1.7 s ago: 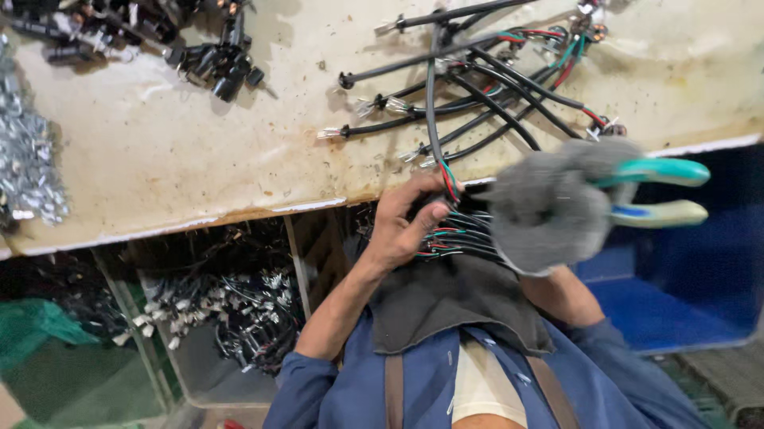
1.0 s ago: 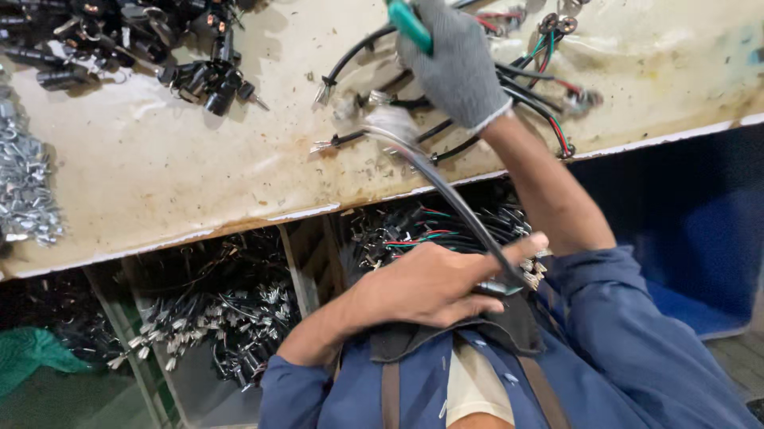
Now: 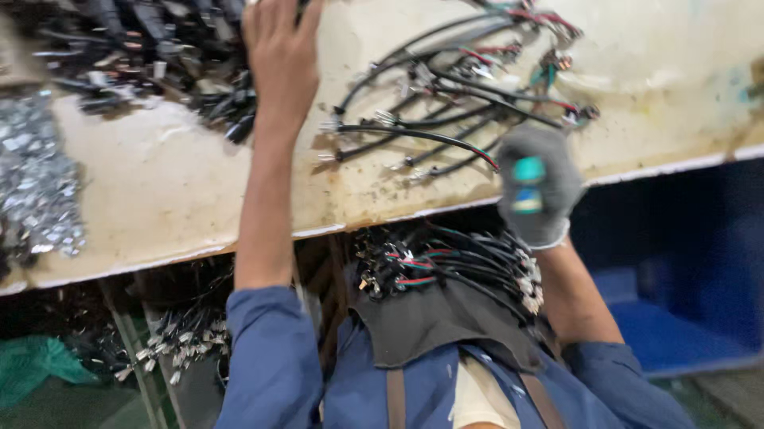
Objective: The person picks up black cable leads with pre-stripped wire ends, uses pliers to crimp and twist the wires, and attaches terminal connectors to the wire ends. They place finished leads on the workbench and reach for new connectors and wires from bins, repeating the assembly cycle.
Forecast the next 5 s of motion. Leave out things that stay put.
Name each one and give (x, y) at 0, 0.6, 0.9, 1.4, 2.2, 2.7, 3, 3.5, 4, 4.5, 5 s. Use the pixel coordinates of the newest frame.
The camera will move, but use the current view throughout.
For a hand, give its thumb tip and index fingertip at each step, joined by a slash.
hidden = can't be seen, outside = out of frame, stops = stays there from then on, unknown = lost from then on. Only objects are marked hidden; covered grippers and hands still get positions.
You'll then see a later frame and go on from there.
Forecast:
green-handled pliers: (528, 185) (470, 155) (515, 154) (495, 200) (553, 189) (584, 138) (582, 152) (531, 161) (473, 235) (575, 185) (477, 76)
black cable lead: (418, 133) (402, 129) (397, 133) (360, 206) (375, 212) (456, 243) hidden hidden hidden hidden hidden
black cable lead: (501, 91) (501, 91) (501, 91) (501, 91) (501, 91) (504, 93) (505, 99) (469, 121) (383, 166) (389, 177) (480, 245)
black key switch barrel: hidden (408, 217) (436, 230) (426, 232) (419, 245) hidden hidden hidden hidden hidden hidden
black key switch barrel: hidden hidden hidden hidden hidden hidden hidden (338, 159) (419, 240) (421, 247) hidden
left hand: (307, 49)/(318, 18) (396, 231)/(406, 215) (433, 235)/(446, 216) (433, 232)/(436, 216) (434, 252)/(425, 217) (391, 267)/(399, 229) (294, 86)/(263, 65) (333, 169)/(347, 140) (437, 243)/(431, 214) (444, 256)/(439, 216) (422, 278)/(415, 249)
right hand: (500, 151)/(507, 139) (484, 164)/(487, 141) (482, 175)/(488, 162) (453, 225)/(456, 212) (494, 213)/(496, 214) (585, 146)/(585, 119) (579, 154)/(589, 141) (527, 165)/(535, 148) (444, 241)/(445, 221) (511, 215)/(515, 221) (499, 73)/(498, 61)

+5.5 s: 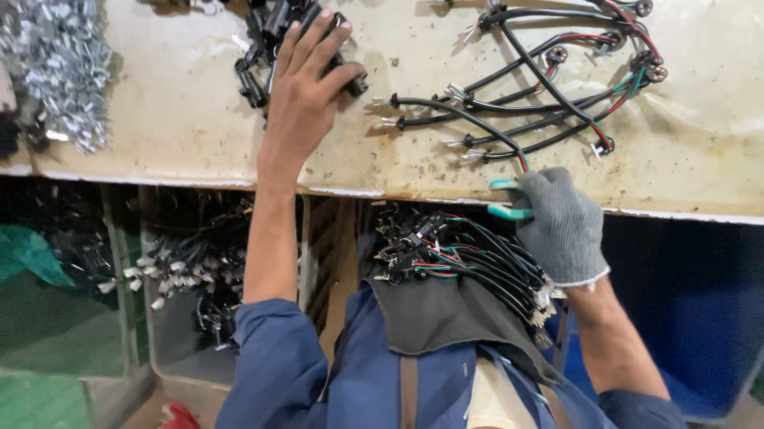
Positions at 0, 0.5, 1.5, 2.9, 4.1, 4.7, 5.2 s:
green-handled pliers: (511, 200) (574, 228) (598, 172) (516, 264) (547, 62) (597, 57) (615, 190)
black cable lead: (468, 117) (460, 139) (578, 214) hidden hidden hidden hidden
black cable lead: (543, 81) (543, 81) (543, 81) (499, 119) (511, 165) (513, 288) hidden
black cable lead: (549, 141) (549, 141) (549, 141) (549, 141) hidden (543, 149) (534, 171)
black key switch barrel: (353, 81) (462, 213) hidden hidden hidden hidden hidden
black key switch barrel: (325, 96) (325, 96) (325, 96) (472, 218) hidden hidden hidden
left hand: (347, 78)/(358, 63) (468, 230)/(483, 192) (443, 260)/(480, 212) (470, 232)/(482, 203) (479, 265)/(516, 226) (437, 315)/(459, 309) (303, 132)/(289, 111)
right hand: (518, 199)/(522, 185) (521, 217)/(525, 203) (567, 156)/(577, 144) (518, 234)/(506, 209) (506, 72)/(516, 64) (621, 58)/(627, 62) (618, 180)/(637, 173)

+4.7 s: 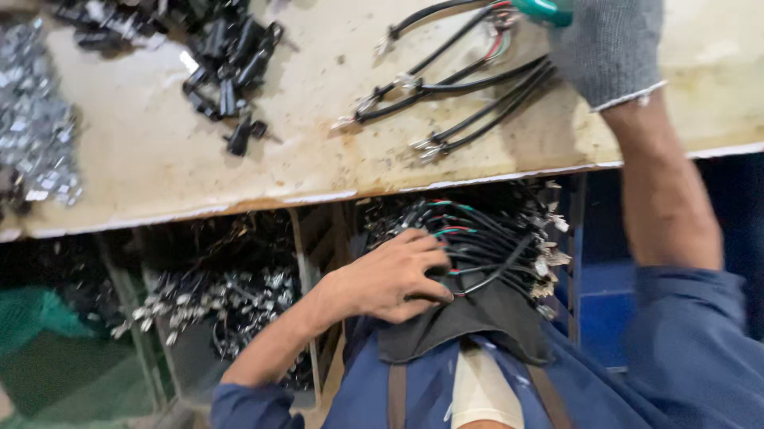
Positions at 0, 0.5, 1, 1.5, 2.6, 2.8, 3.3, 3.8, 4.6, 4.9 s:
green-handled pliers: (543, 10) (590, 144) (533, 173) (590, 114) (570, 97) (518, 11) (516, 134) (624, 103) (631, 186) (540, 84)
black cable lead: (501, 117) (495, 140) (472, 143) (486, 109) (417, 168) (469, 225) hidden hidden hidden hidden
black cable lead: hidden hidden hidden hidden hidden outside (462, 57) (528, 29) (436, 117) (435, 127)
black key switch barrel: (240, 137) (252, 140) (400, 191) (432, 199) hidden hidden hidden hidden hidden hidden
black key switch barrel: hidden hidden hidden hidden hidden hidden (273, 66) (423, 193) (442, 216) (441, 226)
left hand: (429, 305)/(450, 295) (266, 146)/(246, 128) (419, 202)/(407, 163) (446, 216)/(453, 179) (449, 230)/(472, 182) (418, 247)/(426, 202) (281, 79)/(263, 66) (446, 202)/(433, 173) (462, 236)/(463, 199) (477, 258)/(486, 191)
right hand: (568, 6)/(576, 8) (591, 133)/(607, 123) (532, 157)/(540, 144) (565, 121)/(574, 105) (512, 94)/(511, 89) (550, 4)/(556, 1) (524, 134)/(533, 123) (560, 115)/(570, 83) (543, 184)/(539, 196) (487, 90)/(500, 86)

